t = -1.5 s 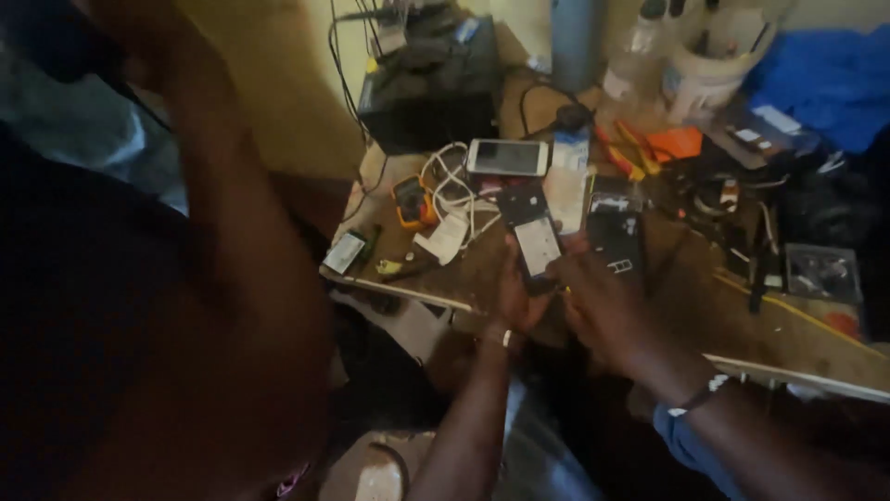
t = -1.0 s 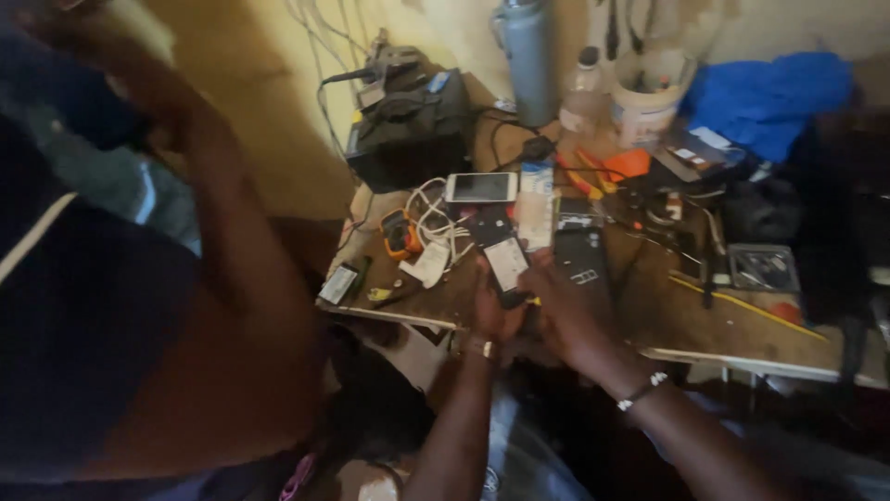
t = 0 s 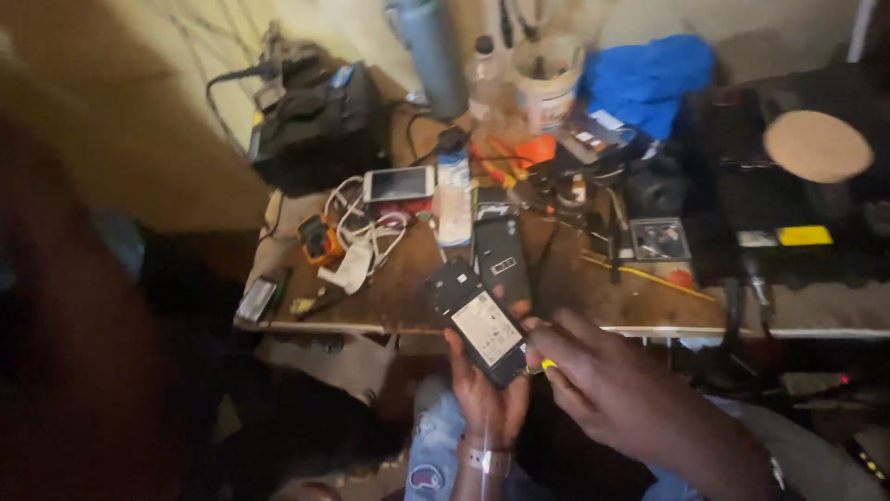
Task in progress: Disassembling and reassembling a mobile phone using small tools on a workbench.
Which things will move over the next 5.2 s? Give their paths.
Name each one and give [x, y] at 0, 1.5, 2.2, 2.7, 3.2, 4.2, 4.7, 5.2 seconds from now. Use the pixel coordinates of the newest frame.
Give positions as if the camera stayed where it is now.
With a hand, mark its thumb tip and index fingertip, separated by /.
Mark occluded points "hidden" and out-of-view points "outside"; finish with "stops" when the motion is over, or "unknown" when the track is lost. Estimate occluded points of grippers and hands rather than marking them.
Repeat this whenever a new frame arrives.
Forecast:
opened black phone with white label: [480, 321] [458, 343] [450, 345] [452, 349] [453, 344] [445, 250] [443, 252] [431, 260]
yellow and black screwdriver: [547, 365] [519, 394] [524, 383] [515, 393] [518, 382] [480, 287] [471, 293] [535, 245]
left hand: [448, 335]/[498, 293] [428, 355]/[479, 312] [419, 356]/[468, 313] [421, 359]/[470, 317] [421, 353]/[464, 309] [418, 262]/[465, 228] [418, 263]/[466, 229] [409, 271]/[438, 238]
right hand: [544, 376]/[515, 345] [498, 409]/[484, 373] [498, 397]/[502, 367] [514, 406]/[483, 373] [513, 400]/[484, 366] [489, 299]/[462, 267] [471, 314]/[449, 280] [534, 238]/[524, 224]

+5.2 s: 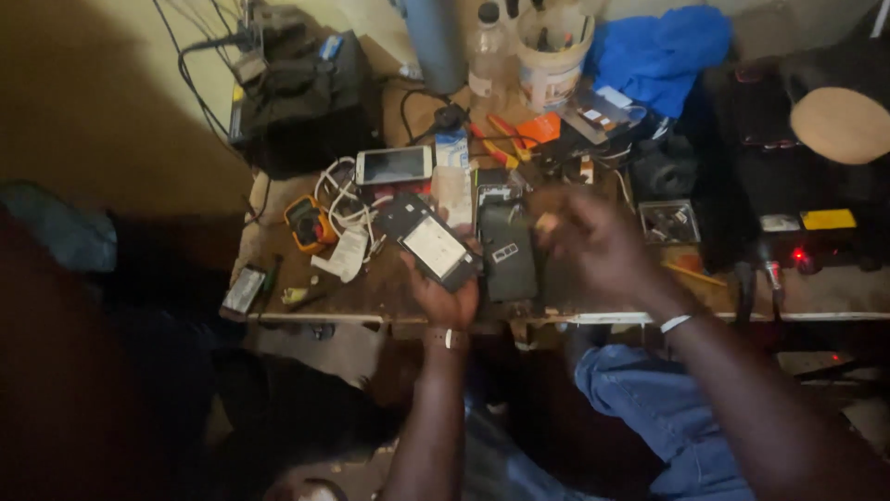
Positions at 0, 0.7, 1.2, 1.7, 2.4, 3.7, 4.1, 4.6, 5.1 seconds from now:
opened black phone with white label: [428, 241] [410, 243] [417, 240] [417, 240] [427, 239] [446, 239] stops
yellow and black screwdriver: [547, 225] [548, 241] [542, 257] [540, 258] [547, 244] [494, 286] stops
left hand: [405, 254]/[435, 217] [384, 253]/[424, 222] [383, 251]/[434, 216] [385, 251]/[436, 216] [389, 250]/[451, 213] [414, 241]/[468, 215] stops
right hand: [547, 218]/[535, 202] [531, 250]/[538, 249] [528, 270]/[549, 274] [525, 265]/[526, 257] [546, 245]/[541, 244] [487, 290]/[483, 271] [490, 298]/[480, 280] stops

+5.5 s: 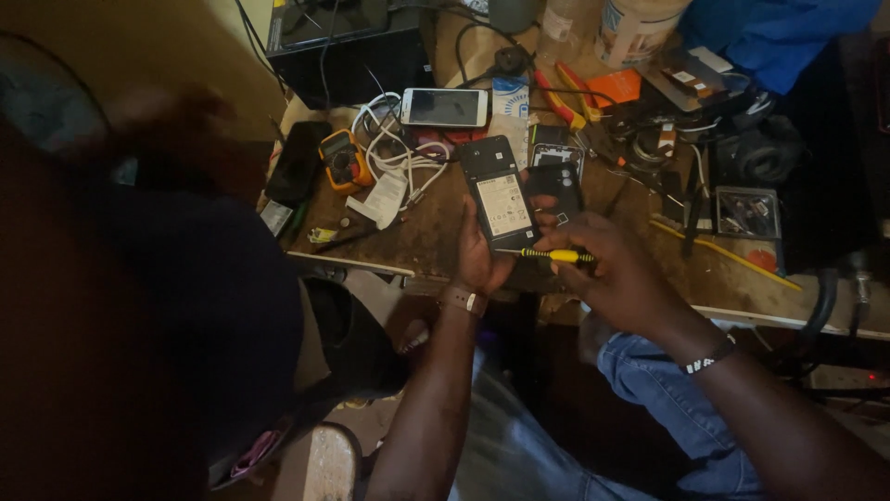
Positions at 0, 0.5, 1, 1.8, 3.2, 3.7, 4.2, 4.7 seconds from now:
opened black phone with white label: [499, 195] [498, 194] [500, 195] [498, 194] [480, 197] stops
yellow and black screwdriver: [558, 255] [556, 258] [557, 256] [554, 225] [621, 185] [626, 225] [607, 237] [603, 237]
left hand: [462, 194]/[525, 172] [461, 195]/[524, 172] [464, 194]/[526, 172] [460, 190]/[524, 172] [444, 197]/[502, 171] stops
right hand: [550, 266]/[546, 245] [546, 271]/[539, 248] [554, 265]/[538, 244] [538, 244]/[533, 220] [622, 194]/[616, 208] [622, 227]/[618, 229] [611, 239]/[598, 227] [606, 242]/[596, 236]

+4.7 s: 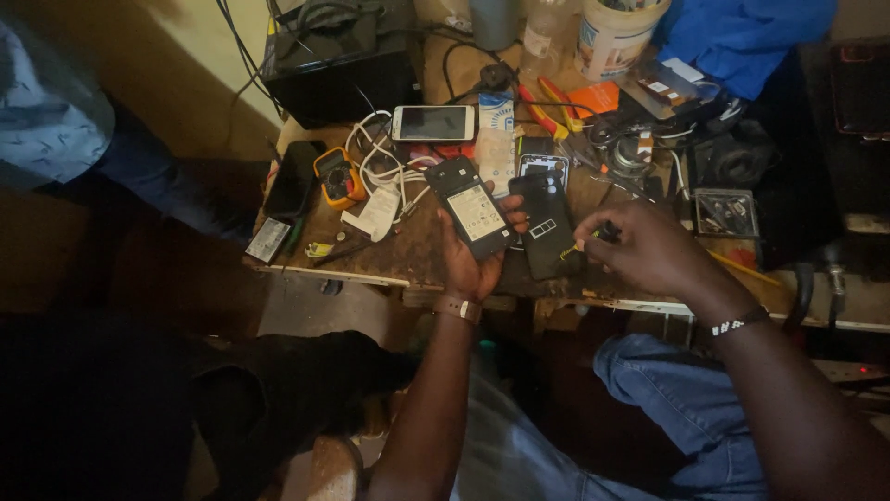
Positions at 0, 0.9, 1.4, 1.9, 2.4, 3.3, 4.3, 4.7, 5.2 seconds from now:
yellow and black screwdriver: [585, 242] [538, 245] [534, 247] [534, 246] [535, 246] [532, 246] [536, 247] [529, 252] [504, 266]
right hand: [588, 247]/[580, 241] [536, 252]/[528, 232] [539, 251]/[526, 243] [535, 252]/[524, 244] [533, 252]/[528, 239] [529, 254]/[524, 239] [530, 254]/[524, 242] [534, 260]/[521, 251] [514, 278]/[506, 267]

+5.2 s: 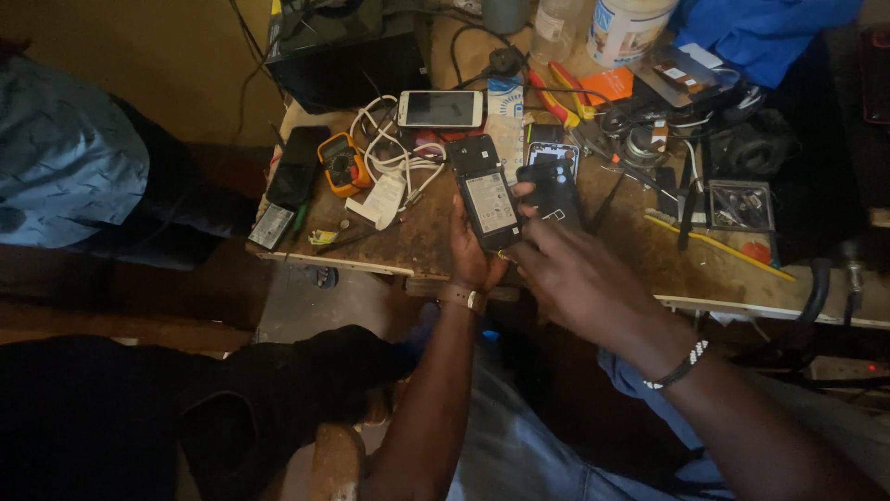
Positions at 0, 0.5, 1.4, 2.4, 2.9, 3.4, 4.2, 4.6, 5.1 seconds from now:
left hand: [452, 194]/[506, 175] [464, 193]/[504, 186] [489, 203]/[466, 175] [462, 194]/[497, 177] [493, 212]/[473, 184] [497, 218]/[473, 191] [455, 187]/[489, 188] [456, 197]/[490, 191] [458, 201]/[497, 187]
right hand: [522, 270]/[513, 259] [485, 279]/[463, 248] [502, 272]/[485, 222] [495, 270]/[488, 222] [484, 274]/[472, 227] [490, 249]/[500, 197] [488, 267]/[473, 217] [493, 258]/[481, 219] [495, 258]/[487, 232]

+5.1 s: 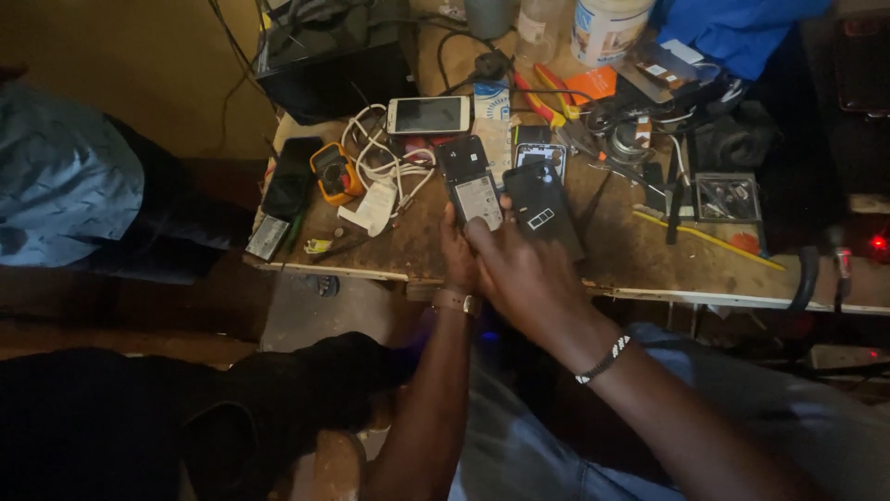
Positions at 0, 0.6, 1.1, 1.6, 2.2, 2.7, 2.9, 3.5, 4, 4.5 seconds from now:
opened black phone with white label: [473, 192] [469, 192] [443, 204] stops
yellow and black screwdriver: hidden hidden [597, 158] [520, 214] [605, 150] [597, 159] [597, 158] [611, 160] [712, 169] [710, 136]
left hand: [447, 205]/[485, 189] [450, 195]/[486, 188] [417, 211]/[456, 191] [405, 213]/[446, 191] stops
right hand: [482, 259]/[472, 235] [485, 256]/[479, 222] [604, 203]/[574, 138] [518, 219]/[525, 222] [579, 172]/[582, 153] [578, 183]/[563, 160] [580, 178]/[564, 167] [586, 178]/[578, 173] [697, 184]/[705, 185] [674, 134]/[670, 137]

